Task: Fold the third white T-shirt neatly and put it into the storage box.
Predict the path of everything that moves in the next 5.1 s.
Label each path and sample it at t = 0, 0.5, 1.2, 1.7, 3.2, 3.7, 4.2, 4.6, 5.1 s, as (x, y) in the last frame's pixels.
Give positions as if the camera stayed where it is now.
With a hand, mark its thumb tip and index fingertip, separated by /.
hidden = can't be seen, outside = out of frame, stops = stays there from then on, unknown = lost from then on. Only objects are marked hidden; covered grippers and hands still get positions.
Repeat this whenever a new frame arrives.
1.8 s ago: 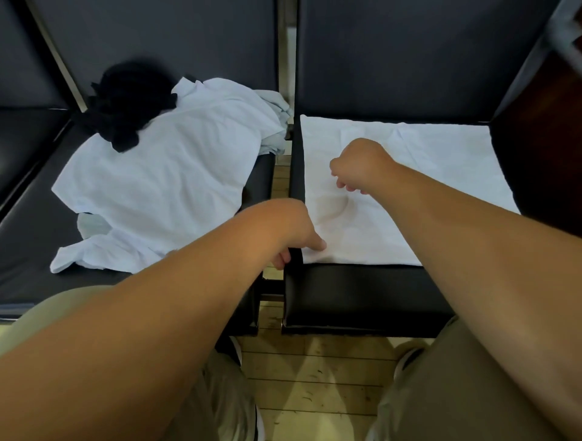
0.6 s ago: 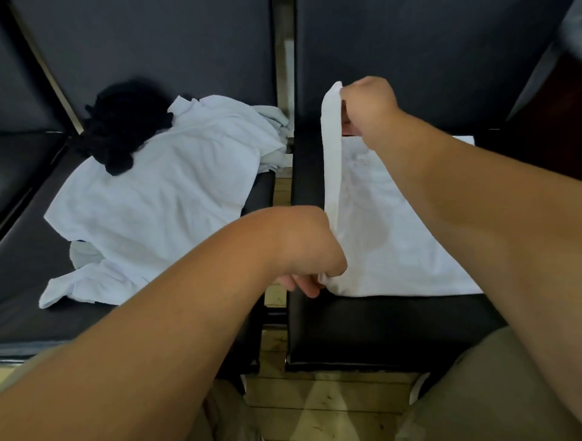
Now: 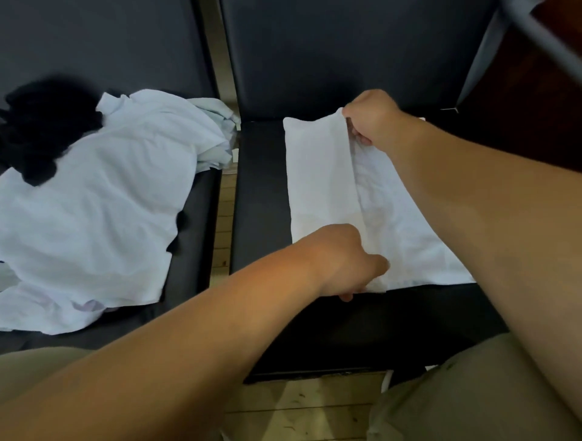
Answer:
white T-shirt (third): (364, 205) (368, 207) (334, 214) (336, 192) (286, 210) (294, 226) (317, 264) (304, 218) (301, 201)
left hand: (380, 257)/(358, 281) (352, 272)/(334, 210) (402, 325)/(413, 300) (401, 263)/(409, 274) (260, 263)/(236, 262) (276, 282)/(263, 274) (280, 244)/(282, 261) (275, 177)/(280, 177) (270, 146)/(260, 157)
right hand: (354, 120)/(350, 124) (367, 121)/(360, 124) (404, 150)/(420, 137) (398, 131)/(391, 128) (313, 146)/(312, 154) (332, 273)/(341, 271) (360, 253)/(342, 255) (351, 184)/(347, 184) (332, 168)/(341, 170)

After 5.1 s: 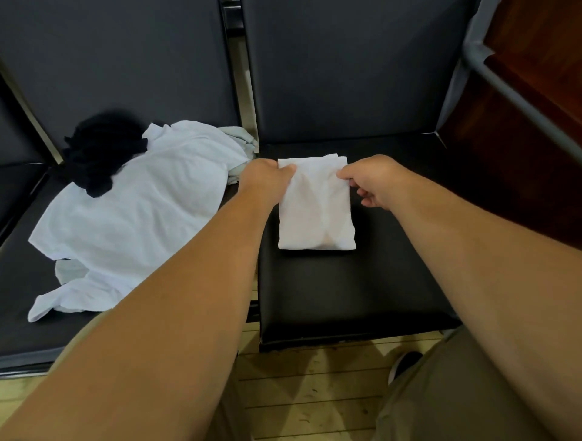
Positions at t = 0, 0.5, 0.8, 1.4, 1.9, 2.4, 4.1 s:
white T-shirt (third): (316, 203) (318, 209) (319, 211) (401, 185) outside outside outside
left hand: (292, 161)/(282, 170) (304, 188)/(288, 197) (316, 201)/(294, 200) (385, 160)/(364, 154) outside outside outside
right hand: (339, 177)/(346, 179) (344, 190)/(349, 191) (325, 200)/(336, 204) (426, 172)/(432, 167) outside outside outside

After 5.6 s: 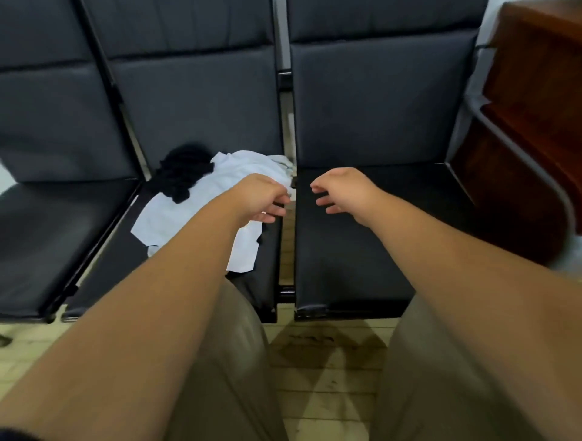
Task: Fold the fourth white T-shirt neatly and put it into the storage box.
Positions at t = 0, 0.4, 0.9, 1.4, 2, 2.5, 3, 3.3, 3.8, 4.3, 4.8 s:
white sleeveless T-shirt (fourth): (202, 202) (202, 202) (202, 202) (210, 210) (215, 197) (236, 194) (260, 211) (281, 215) (346, 208) (377, 213) (375, 228)
left hand: (284, 191)/(287, 193) (235, 215)/(237, 214) (252, 223)/(247, 227) (253, 223)/(251, 222) (258, 199)/(266, 186) (204, 182)/(200, 177) (140, 208)/(138, 192) (248, 227)/(280, 217) (331, 173)/(332, 151) (322, 161)/(325, 162) (381, 200)/(379, 185)
right hand: (316, 184)/(313, 186) (285, 199)/(284, 200) (276, 212)/(274, 215) (279, 212)/(273, 215) (263, 205)/(258, 205) (269, 177)/(264, 171) (265, 173)/(250, 178) (305, 150)/(298, 169) (340, 162)/(336, 151) (402, 176)/(413, 184) (386, 180)/(393, 181)

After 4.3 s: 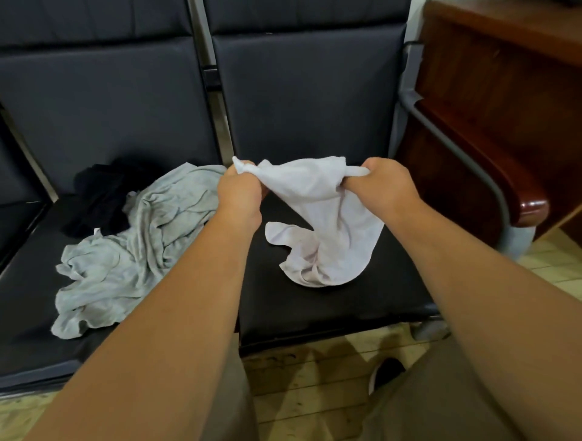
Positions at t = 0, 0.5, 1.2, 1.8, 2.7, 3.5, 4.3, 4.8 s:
white sleeveless T-shirt (fourth): (327, 218) (327, 235) (331, 232) (327, 230) (340, 210) hidden (432, 145) (351, 208)
left hand: (257, 168)/(261, 169) (324, 209)/(322, 191) (299, 176)/(296, 176) (299, 184)/(305, 168) (274, 125)/(256, 155) unknown
right hand: (345, 179)/(358, 187) (329, 185)/(337, 186) (340, 199)/(329, 167) (321, 201)/(330, 204) (418, 159)/(429, 163) unknown

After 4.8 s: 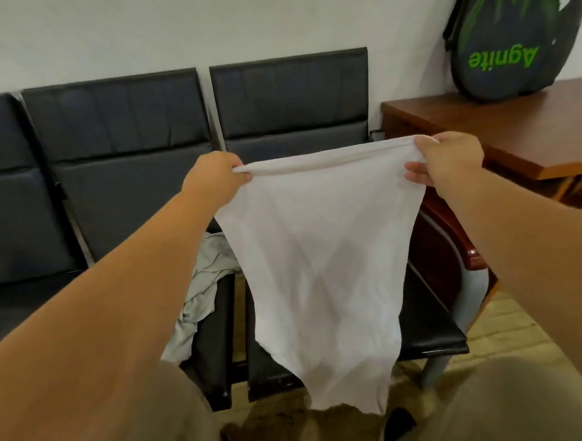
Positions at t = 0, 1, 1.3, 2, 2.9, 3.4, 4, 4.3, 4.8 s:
white sleeveless T-shirt (fourth): (327, 264) (331, 310) (334, 313) (325, 291) (334, 301) (323, 301) stops
left hand: (250, 175)/(245, 180) (269, 236)/(265, 233) (317, 249)/(310, 241) (377, 297)/(366, 275) (303, 311)/(292, 288) (270, 349)/(254, 343) (260, 350)/(248, 369) (274, 312)/(259, 298) (291, 325)/(275, 323)
right hand: (415, 139)/(422, 140) (363, 217)/(366, 220) (371, 223)/(371, 218) (396, 304)/(398, 299) (372, 296)/(376, 284) (346, 305)/(366, 284) (324, 315)/(339, 288) (318, 310)/(329, 282) (344, 320)/(353, 300)

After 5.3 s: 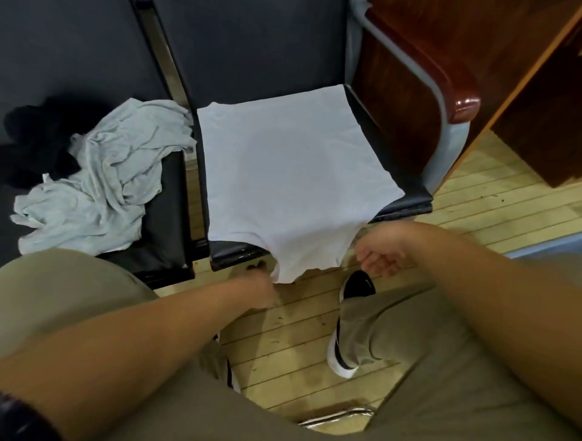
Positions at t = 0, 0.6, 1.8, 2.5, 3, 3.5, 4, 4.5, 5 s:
white sleeveless T-shirt (fourth): (296, 177) (293, 185) (299, 195) (309, 158) (291, 123) (282, 128) (288, 124) stops
left hand: (271, 290)/(261, 285) (279, 307)/(277, 303) (291, 298)/(293, 288) (289, 144)/(284, 152) (254, 54)/(262, 75) (242, 73)/(246, 89) (301, 118)/(306, 121) (320, 161)/(325, 157) (244, 143)/(239, 148)
right hand: (360, 255)/(362, 263) (348, 254)/(353, 257) (362, 295)/(367, 292) (370, 135)/(371, 143) (331, 44)/(328, 46) (308, 73)/(305, 76) (325, 100)/(321, 104) (357, 143)/(359, 142) (340, 121)/(340, 125)

